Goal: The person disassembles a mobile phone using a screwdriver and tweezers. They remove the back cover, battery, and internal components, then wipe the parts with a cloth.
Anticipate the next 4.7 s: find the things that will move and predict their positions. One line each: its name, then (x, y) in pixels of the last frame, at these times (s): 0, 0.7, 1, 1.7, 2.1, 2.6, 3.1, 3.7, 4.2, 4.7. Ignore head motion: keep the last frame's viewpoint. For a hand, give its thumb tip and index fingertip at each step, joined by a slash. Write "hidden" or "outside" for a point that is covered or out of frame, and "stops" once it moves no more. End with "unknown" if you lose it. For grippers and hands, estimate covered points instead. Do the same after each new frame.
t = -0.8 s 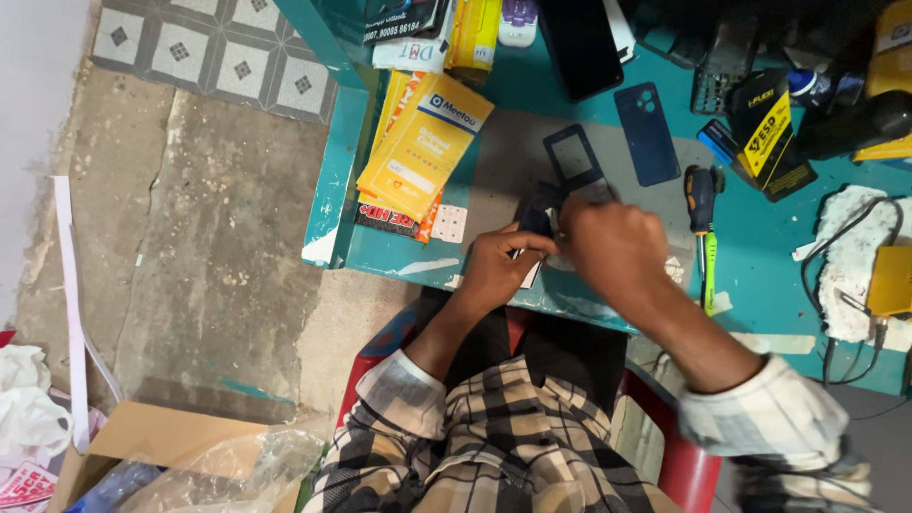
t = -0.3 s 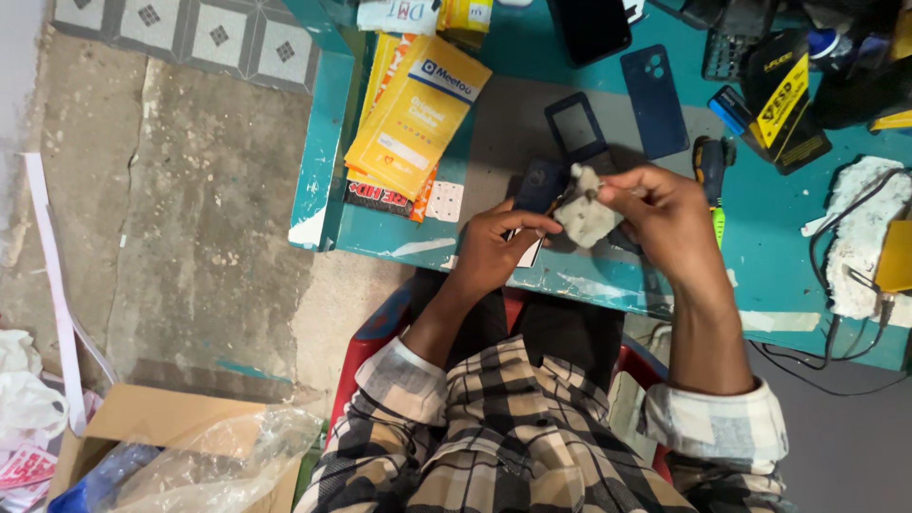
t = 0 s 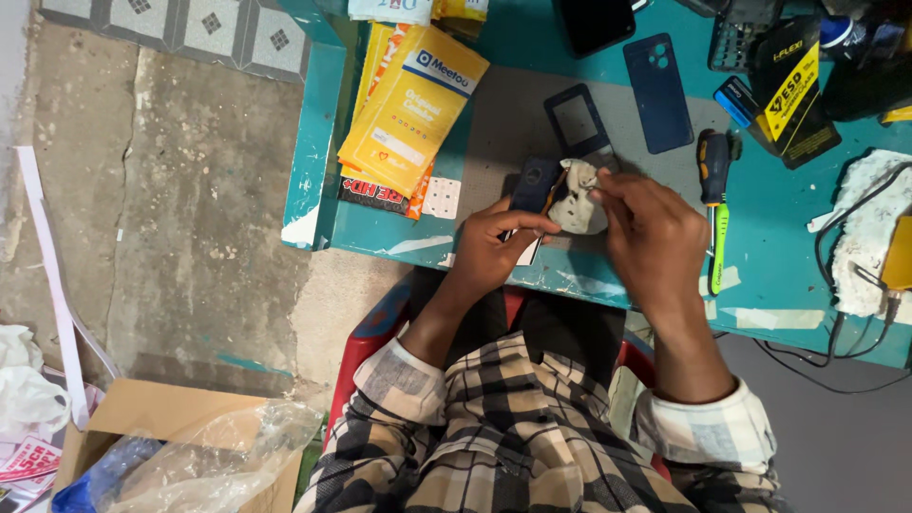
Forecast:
dark blue phone body with orange flex cable: (532, 204) (529, 199) (529, 204) (515, 230) (508, 195) (525, 199) (478, 204) (440, 210) (437, 215) (446, 227)
stained off-white cloth: (577, 200) (561, 192) (562, 197) (559, 227) (611, 211) (737, 270) (589, 240) (537, 187) (529, 179) (535, 200)
metal tweezers: (611, 193) (631, 210) (634, 218) (639, 195) (654, 214) hidden hidden (563, 208) (571, 234) (579, 258)
left hand: (540, 230)/(552, 224) (533, 226)/(554, 223) (531, 232)/(552, 231) (526, 246)/(506, 163) (516, 217)/(518, 153) (523, 226)/(505, 179) (493, 220)/(479, 174) (451, 226)/(441, 182) (447, 232)/(439, 187) (457, 244)/(450, 199)
right hand: (600, 188)/(608, 183) (581, 179)/(582, 183) (579, 188)/(582, 195) (565, 215)/(561, 210) (640, 229)/(634, 206) (729, 284)/(706, 287) (616, 256)/(613, 232) (549, 235)/(540, 216) (511, 231)/(511, 226) (597, 225)/(602, 221)

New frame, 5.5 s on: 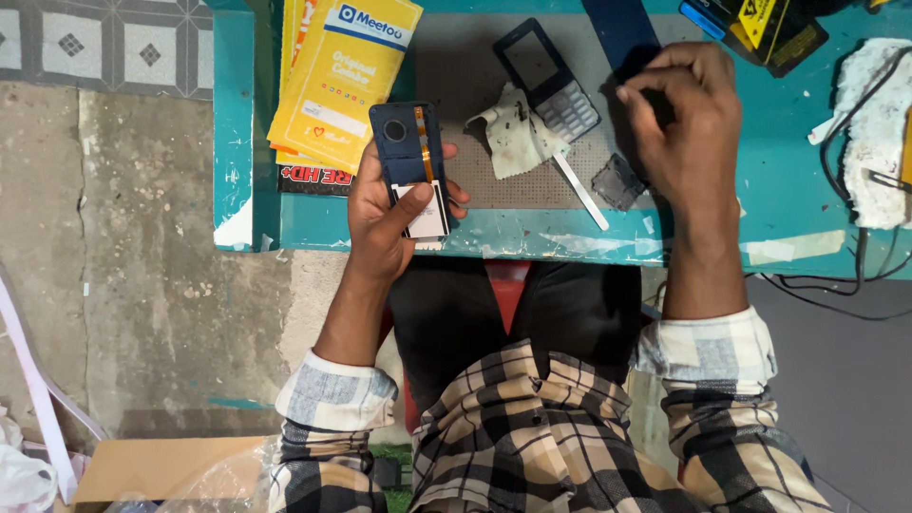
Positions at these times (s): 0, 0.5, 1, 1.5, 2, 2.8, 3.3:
dark blue phone body with orange flex cable: (410, 168) (429, 177) (435, 171) (415, 167) (403, 170) (392, 159) (395, 168)
stained off-white cloth: (516, 134) (516, 134) (549, 130) (557, 135) (541, 1) (541, 1) (554, 33)
metal tweezers: (577, 188) (568, 152) (576, 138) (586, 123) (596, 107) (601, 63) (628, 57)
left hand: (427, 186)/(411, 129) (450, 187)/(413, 133) (450, 193)/(447, 155) (434, 188)/(431, 148) (425, 189)/(418, 143) (414, 177)/(405, 131) (418, 186)/(407, 137)
right hand: (626, 101)/(631, 93) (554, 158)/(574, 140) (596, 149)/(611, 149) (618, 137)/(614, 124) (612, 131)/(619, 104) (626, 91)/(610, 79) (688, 59)/(663, 63)

